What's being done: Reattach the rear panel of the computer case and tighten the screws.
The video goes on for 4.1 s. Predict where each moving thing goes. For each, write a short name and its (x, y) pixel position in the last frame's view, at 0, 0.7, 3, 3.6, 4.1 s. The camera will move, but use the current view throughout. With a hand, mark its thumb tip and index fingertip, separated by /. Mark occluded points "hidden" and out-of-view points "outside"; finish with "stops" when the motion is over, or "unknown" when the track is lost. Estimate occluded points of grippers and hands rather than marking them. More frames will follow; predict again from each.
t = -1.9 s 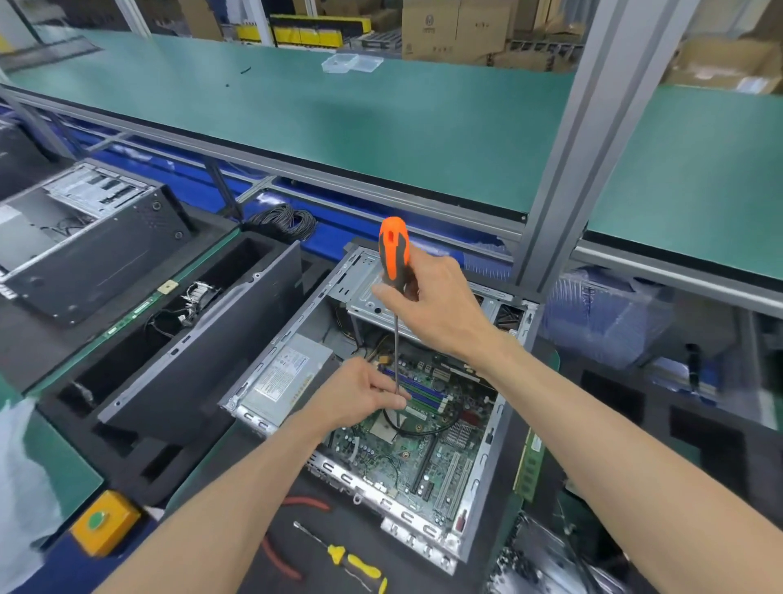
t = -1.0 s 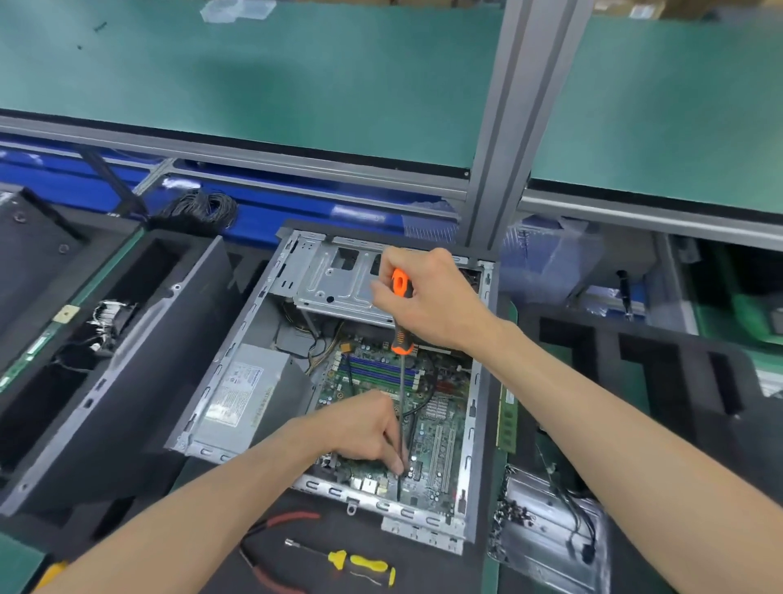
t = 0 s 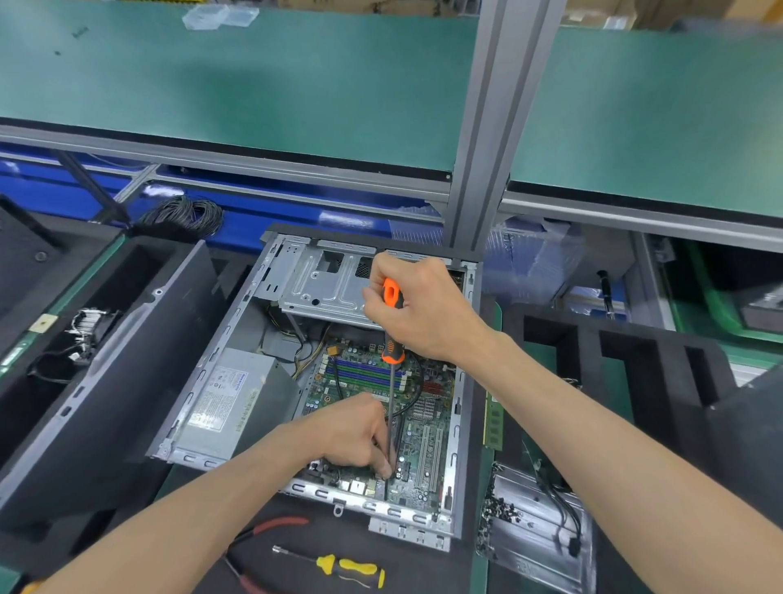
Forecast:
long screwdriver with orange and black handle: (393, 364) (390, 366) (367, 455) stops
left hand: (395, 469)/(389, 460) (393, 469)/(387, 461) (393, 480)/(375, 469) (386, 468)/(391, 475) (390, 483)/(392, 480)
right hand: (367, 286)/(383, 294) (361, 286)/(378, 295) (353, 381)/(383, 395) (397, 423)/(370, 415) (401, 437)/(370, 411)

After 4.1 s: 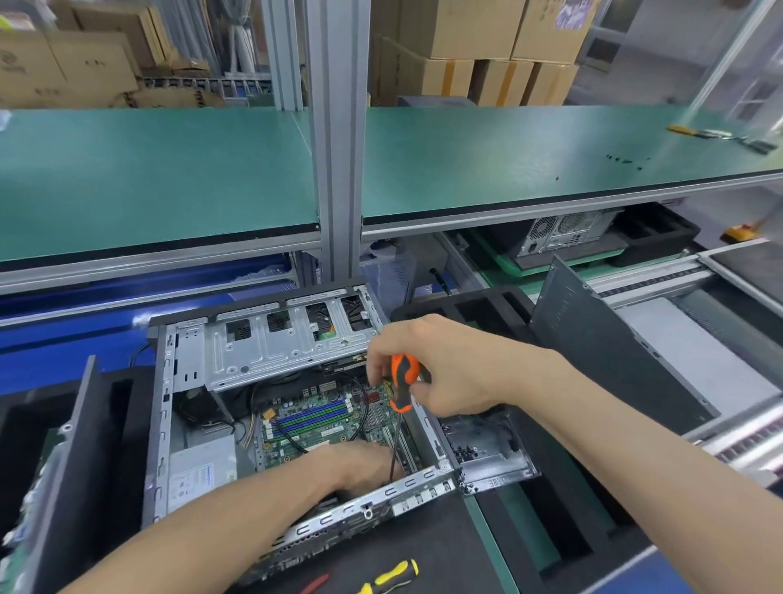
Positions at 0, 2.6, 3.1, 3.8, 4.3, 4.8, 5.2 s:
long screwdriver with orange and black handle: (399, 412) (394, 392) (399, 390) (406, 382) (422, 367) stops
right hand: (410, 389)/(383, 384) (365, 355)/(401, 351) (374, 349)/(398, 348) (382, 354)/(410, 343) (426, 338)/(418, 325) (424, 337)/(417, 327) (416, 337)/(410, 326)

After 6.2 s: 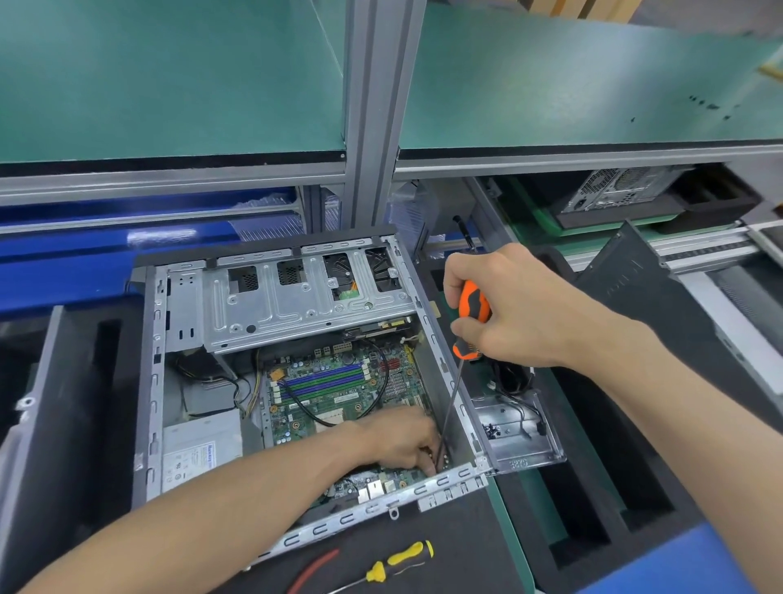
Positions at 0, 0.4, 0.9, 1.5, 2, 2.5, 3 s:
left hand: (435, 465)/(427, 459) (431, 464)/(409, 452) (426, 461)/(411, 453) (427, 458)/(406, 452) (425, 461)/(403, 449) (406, 448)/(404, 454) (400, 445)/(403, 450)
right hand: (458, 320)/(457, 308) (445, 321)/(438, 305) (452, 316)/(445, 303) (456, 316)/(454, 299) (450, 321)/(456, 304) (441, 325)/(465, 302) (448, 309)/(480, 299)

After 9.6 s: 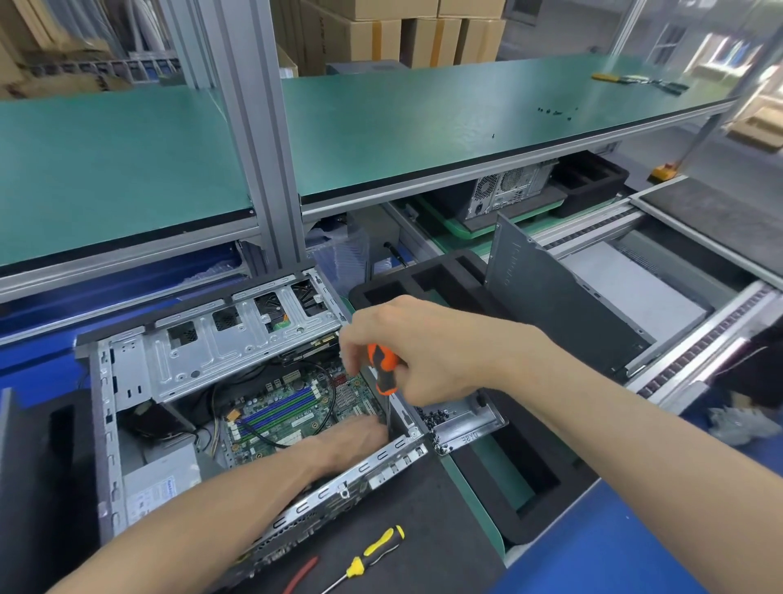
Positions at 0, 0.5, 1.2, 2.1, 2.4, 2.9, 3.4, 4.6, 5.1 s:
right hand: (403, 369)/(363, 370) (389, 377)/(357, 372) (351, 340)/(384, 320) (355, 344)/(385, 323) (399, 364)/(365, 362) (381, 361)/(371, 344) (368, 349)/(388, 326) (400, 364)/(365, 362) (389, 370)/(373, 348)

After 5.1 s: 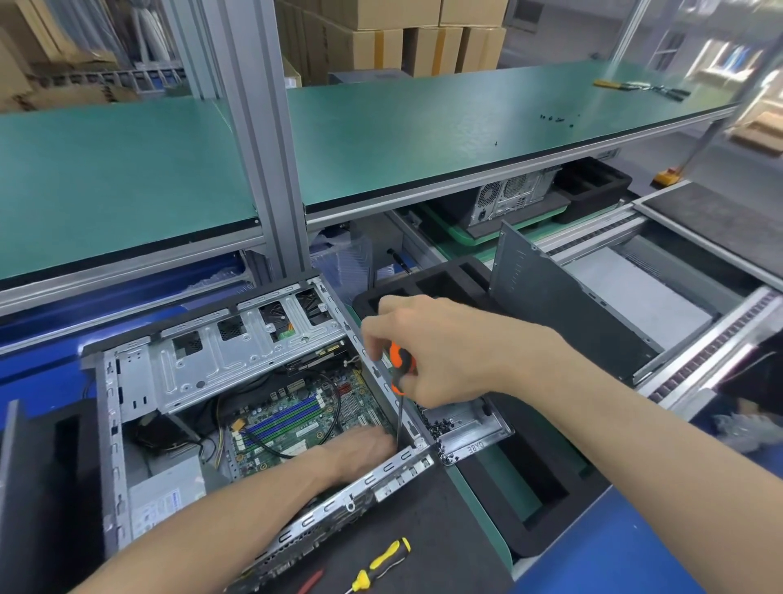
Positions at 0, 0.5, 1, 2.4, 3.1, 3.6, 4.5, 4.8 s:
long screwdriver with orange and black handle: (401, 392) (401, 390) (400, 371) (370, 357) (348, 330) (302, 441) (339, 568) (338, 559)
left hand: (378, 448)/(373, 459) (379, 449)/(374, 458) (374, 445)/(372, 454) (385, 422)/(383, 428) (355, 406)/(351, 418) (327, 393)/(298, 419) (343, 451)/(335, 478) (357, 438)/(349, 461)
right hand: (396, 382)/(380, 360) (377, 372)/(383, 348) (400, 337)/(381, 321) (363, 378)/(364, 379) (346, 345)/(363, 361) (349, 421)/(368, 422) (387, 541)/(380, 539) (386, 528)/(363, 527)

